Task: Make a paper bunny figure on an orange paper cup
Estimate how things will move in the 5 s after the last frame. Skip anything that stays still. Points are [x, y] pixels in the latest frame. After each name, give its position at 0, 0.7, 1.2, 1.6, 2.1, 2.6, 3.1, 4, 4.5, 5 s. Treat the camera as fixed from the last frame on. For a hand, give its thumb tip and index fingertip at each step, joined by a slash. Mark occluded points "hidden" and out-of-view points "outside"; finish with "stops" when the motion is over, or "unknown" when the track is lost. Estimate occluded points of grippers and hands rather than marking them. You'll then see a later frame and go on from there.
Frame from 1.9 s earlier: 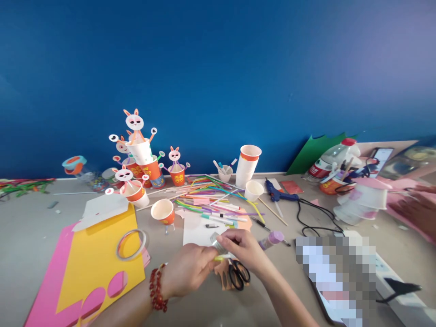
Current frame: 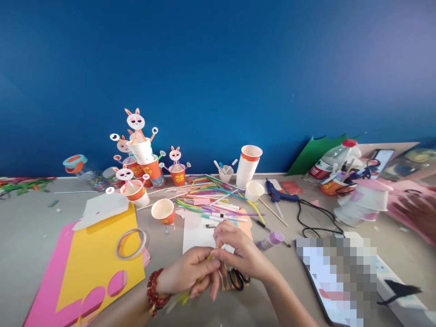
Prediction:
bundle of yellow and white straws: [194, 282] [204, 260] [204, 266] [201, 260] [201, 259] [198, 259] [201, 257] [206, 241] stops
small clear tape roll: [221, 242] [224, 243] [219, 245] [220, 241] [225, 239] [222, 238] [217, 239] [203, 256] [212, 257] [213, 257]
left hand: [222, 258]/[224, 274] [218, 251]/[217, 264] [221, 269]/[218, 279] [213, 268]/[217, 267] [216, 268]/[219, 265] [219, 260]/[219, 266] [220, 258]/[214, 274] [213, 247]/[206, 255] [206, 241]/[209, 251] [206, 240]/[210, 250]
right hand: [213, 250]/[219, 255] [227, 233]/[231, 249] [218, 241]/[228, 254] [220, 239]/[229, 248] [227, 233]/[232, 246] [226, 236]/[227, 245] [220, 237]/[221, 246] [218, 274]/[206, 257] [208, 282]/[214, 258] [211, 274]/[216, 260]

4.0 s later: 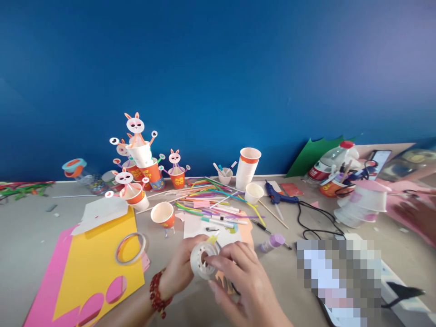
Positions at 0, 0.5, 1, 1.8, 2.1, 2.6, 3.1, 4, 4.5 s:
bundle of yellow and white straws: [206, 244] [204, 244] [203, 244] [198, 246] [195, 256] [196, 258] [196, 262] [195, 260] [192, 257]
small clear tape roll: [204, 260] [212, 261] [214, 261] [221, 250] [223, 250] [224, 246] [222, 247] [223, 244] [212, 237]
left hand: [213, 251]/[207, 259] [206, 244]/[210, 254] [206, 243]/[210, 254] [200, 238]/[207, 247] [199, 236]/[207, 247] [200, 240]/[208, 253] [202, 239]/[208, 257] [204, 235]/[204, 240] [205, 232]/[201, 235]
right hand: [219, 278]/[207, 261] [209, 287]/[215, 262] [211, 278]/[217, 264] [218, 260]/[224, 253] [217, 256]/[225, 254] [217, 249]/[226, 249] [216, 251]/[225, 251] [217, 247]/[227, 242] [230, 247]/[234, 250]

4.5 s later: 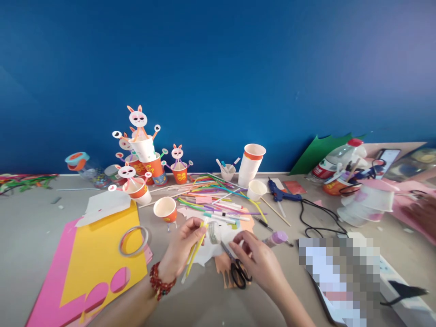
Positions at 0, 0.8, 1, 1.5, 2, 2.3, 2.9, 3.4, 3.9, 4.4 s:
bundle of yellow and white straws: [195, 252] [195, 249] [195, 249] [198, 239] [190, 256] [191, 257] [199, 262] [215, 268] [217, 270] [215, 272]
small clear tape roll: [215, 233] [216, 226] [216, 232] [214, 238] [210, 242] [210, 234] [215, 230] [219, 227] stops
black-handled scissors: [235, 266] [236, 261] [241, 259] [242, 265] [234, 281] [230, 281] [240, 270] [223, 267] [220, 258] [218, 258]
right hand: [232, 243]/[236, 246] [244, 267]/[244, 269] [247, 269]/[250, 276] [244, 267]/[238, 281] [244, 288]/[231, 296] [237, 289]/[232, 300] [248, 273]/[237, 287] [229, 278]/[224, 284] [224, 265]/[222, 275] [219, 268]/[224, 274]

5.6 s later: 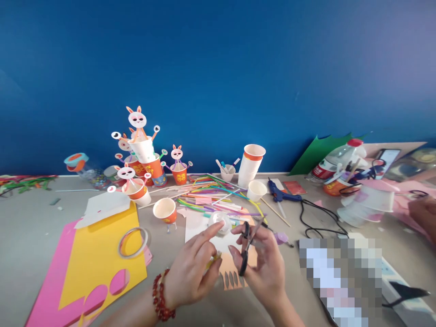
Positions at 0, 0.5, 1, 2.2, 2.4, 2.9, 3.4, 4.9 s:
bundle of yellow and white straws: [214, 260] [209, 269] [202, 239] [211, 237] [212, 234] [208, 230] [209, 243] [207, 252]
small clear tape roll: [219, 223] [223, 236] [227, 230] [230, 226] [230, 225] [228, 221] [227, 222] [238, 223]
black-handled scissors: [247, 243] [236, 238] [240, 236] [240, 235] [239, 234] [236, 234] [236, 234] [235, 258]
left hand: [214, 261]/[219, 263] [209, 242]/[219, 241] [218, 243]/[215, 236] [220, 236]/[224, 235] [220, 233]/[225, 233] [219, 225]/[218, 232] [224, 226]/[215, 228] [210, 236]/[211, 225]
right hand: [235, 245]/[243, 233] [229, 246]/[238, 232] [228, 243]/[242, 231] [228, 241]/[243, 231] [228, 240]/[243, 231] [228, 240]/[239, 228] [230, 239]/[240, 230] [247, 265]/[241, 254]

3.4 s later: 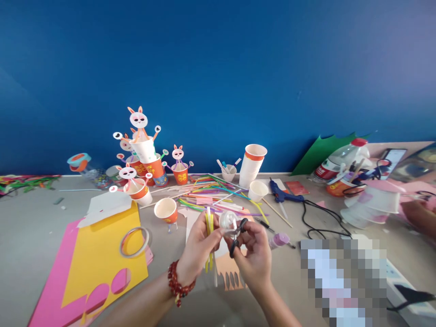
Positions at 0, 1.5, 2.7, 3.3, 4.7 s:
bundle of yellow and white straws: [210, 243] [207, 253] [212, 267] [214, 260] [219, 243]
small clear tape roll: [228, 223] [239, 224] hidden hidden hidden
black-handled scissors: [237, 235] [235, 259] [233, 272] stops
left hand: [225, 226]/[216, 228] [211, 237]/[212, 226] [224, 249]/[217, 242] [227, 252]/[223, 251] [225, 253]/[226, 261]
right hand: [231, 240]/[241, 230] [248, 266]/[242, 254] [222, 238]/[227, 245] [216, 230]/[223, 238] [218, 226]/[223, 234]

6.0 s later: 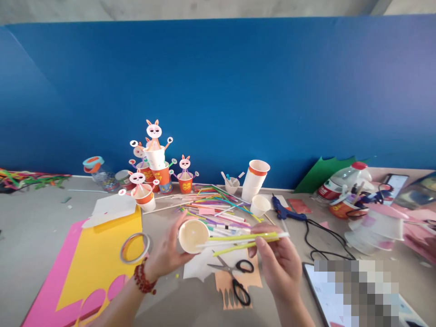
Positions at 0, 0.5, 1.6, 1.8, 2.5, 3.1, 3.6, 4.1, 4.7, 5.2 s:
bundle of yellow and white straws: [242, 241] [231, 254] [231, 257] [231, 257] [230, 256] [225, 255] [225, 253] [226, 254] [230, 255] [233, 257]
orange paper cup: [193, 236] [211, 255] stops
left hand: [195, 248]/[184, 212] [212, 270]/[207, 225] [212, 269]/[203, 224] [213, 269]/[204, 223] [212, 271]/[204, 225] [215, 281]/[204, 223] [215, 285]/[209, 229] [214, 282]/[207, 227] [214, 279]/[208, 230] [214, 278]/[208, 233]
right hand: [258, 237]/[253, 232] [234, 257]/[228, 251] [235, 261]/[230, 256] [234, 260]/[229, 256] [234, 258]/[228, 254] [230, 255]/[226, 252] [233, 254]/[229, 251] [231, 252]/[232, 251] [231, 253]/[232, 255] [232, 254]/[234, 255]

